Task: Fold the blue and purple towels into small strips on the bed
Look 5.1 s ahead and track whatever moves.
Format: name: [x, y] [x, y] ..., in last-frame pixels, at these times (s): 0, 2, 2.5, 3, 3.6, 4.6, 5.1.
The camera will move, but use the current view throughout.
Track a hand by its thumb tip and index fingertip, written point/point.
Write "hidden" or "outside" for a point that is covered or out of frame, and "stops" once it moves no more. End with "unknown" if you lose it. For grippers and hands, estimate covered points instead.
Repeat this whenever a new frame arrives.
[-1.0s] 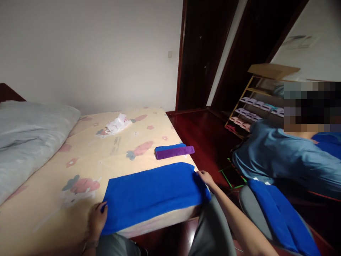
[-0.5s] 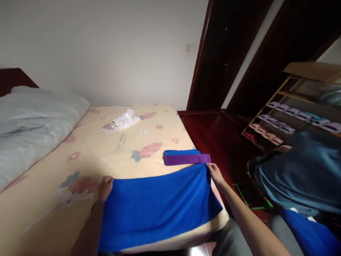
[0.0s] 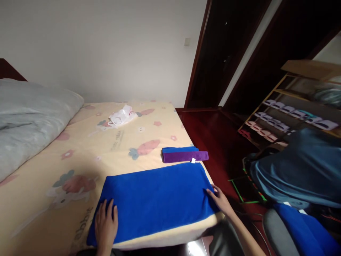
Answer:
blue towel: [156, 201] [131, 213] [130, 212] [128, 228] outside [165, 206] [171, 224]
right hand: [208, 187]/[210, 185] [114, 177]/[111, 176] [111, 180]/[107, 181] [179, 195]/[177, 190] [224, 224]/[220, 216] [198, 230]/[203, 237] [217, 231]/[207, 221]

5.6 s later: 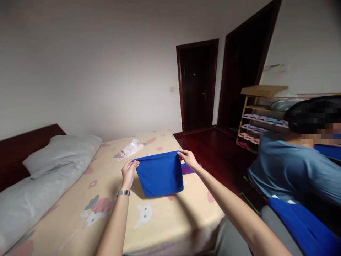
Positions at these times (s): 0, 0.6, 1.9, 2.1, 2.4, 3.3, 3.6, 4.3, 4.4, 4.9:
blue towel: [160, 174] [170, 199] [171, 203] [172, 205] [172, 204] [171, 203] [170, 203] [170, 206] [172, 208] [172, 209]
left hand: [137, 161]/[134, 160] [150, 227]/[150, 224] [152, 228]/[152, 229] [152, 226]/[152, 225] [152, 230]/[154, 226] [170, 240]/[168, 223] [162, 239]/[162, 224] [151, 238]/[157, 232] [152, 242]/[158, 236] [152, 238]/[155, 229]
right hand: [177, 152]/[178, 156] [198, 211]/[194, 210] [198, 213]/[197, 213] [197, 212]/[197, 211] [198, 213]/[198, 214] [178, 234]/[173, 219] [195, 227]/[190, 212] [200, 222]/[190, 216] [203, 226]/[192, 219] [201, 223]/[194, 216]

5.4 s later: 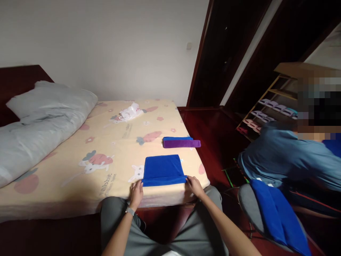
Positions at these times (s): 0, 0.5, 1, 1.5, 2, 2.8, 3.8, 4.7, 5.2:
blue towel: [164, 171] [164, 171] [164, 170] [164, 170] [164, 170] [165, 175] [165, 174] [165, 174] [166, 178]
left hand: [142, 184]/[143, 181] [144, 183]/[143, 179] [159, 189]/[162, 179] [152, 190]/[152, 178] [144, 185]/[149, 178] [145, 184]/[145, 181] [145, 182]/[145, 176] [148, 187]/[152, 178] [145, 186]/[150, 181]
right hand: [186, 178]/[184, 179] [186, 179]/[185, 175] [171, 187]/[168, 177] [180, 185]/[180, 175] [186, 183]/[179, 175] [188, 182]/[185, 181] [186, 178]/[184, 175] [184, 184]/[179, 175] [188, 184]/[184, 178]

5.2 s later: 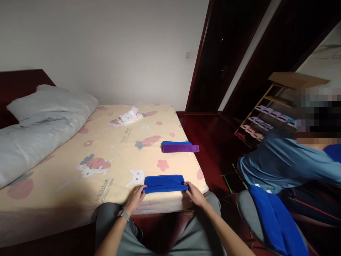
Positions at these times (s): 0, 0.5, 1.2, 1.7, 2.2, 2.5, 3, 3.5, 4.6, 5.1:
blue towel: [165, 184] [164, 184] [165, 182] [166, 180] [167, 185] [169, 185] [167, 185] [167, 183] [176, 143] [175, 144]
folded blue towel: [176, 143] [176, 143] [176, 143] [176, 143] [176, 143] [176, 143] [176, 143] [176, 143] hidden [192, 142]
left hand: [143, 192]/[148, 187] [144, 185]/[144, 179] [145, 188]/[150, 180] [147, 180]/[146, 184] unknown
right hand: [187, 190]/[183, 184] [186, 183]/[183, 182] [184, 189]/[179, 179] [186, 178]/[185, 175] [186, 179]/[184, 178] [185, 188]/[183, 180] [186, 188]/[184, 180] [186, 185]/[182, 179] [189, 140]/[187, 137] [181, 152]/[176, 143]

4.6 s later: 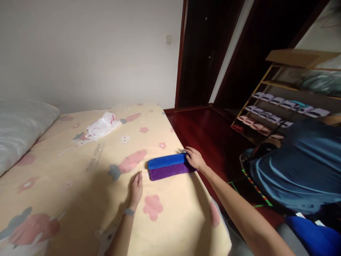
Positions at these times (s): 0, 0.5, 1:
right hand: [186, 155]/[183, 150] [178, 175]/[169, 159] [176, 175]/[167, 161]

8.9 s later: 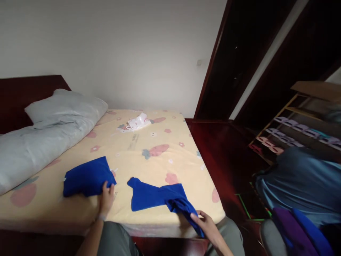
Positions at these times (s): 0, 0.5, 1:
blue towel with tag: [164, 197] [180, 215] [178, 228]
left hand: [115, 185]/[111, 181] [138, 207]/[140, 205] [105, 212]/[109, 198]
right hand: [192, 215]/[192, 218] [228, 233]/[218, 218] [253, 238]/[244, 224]

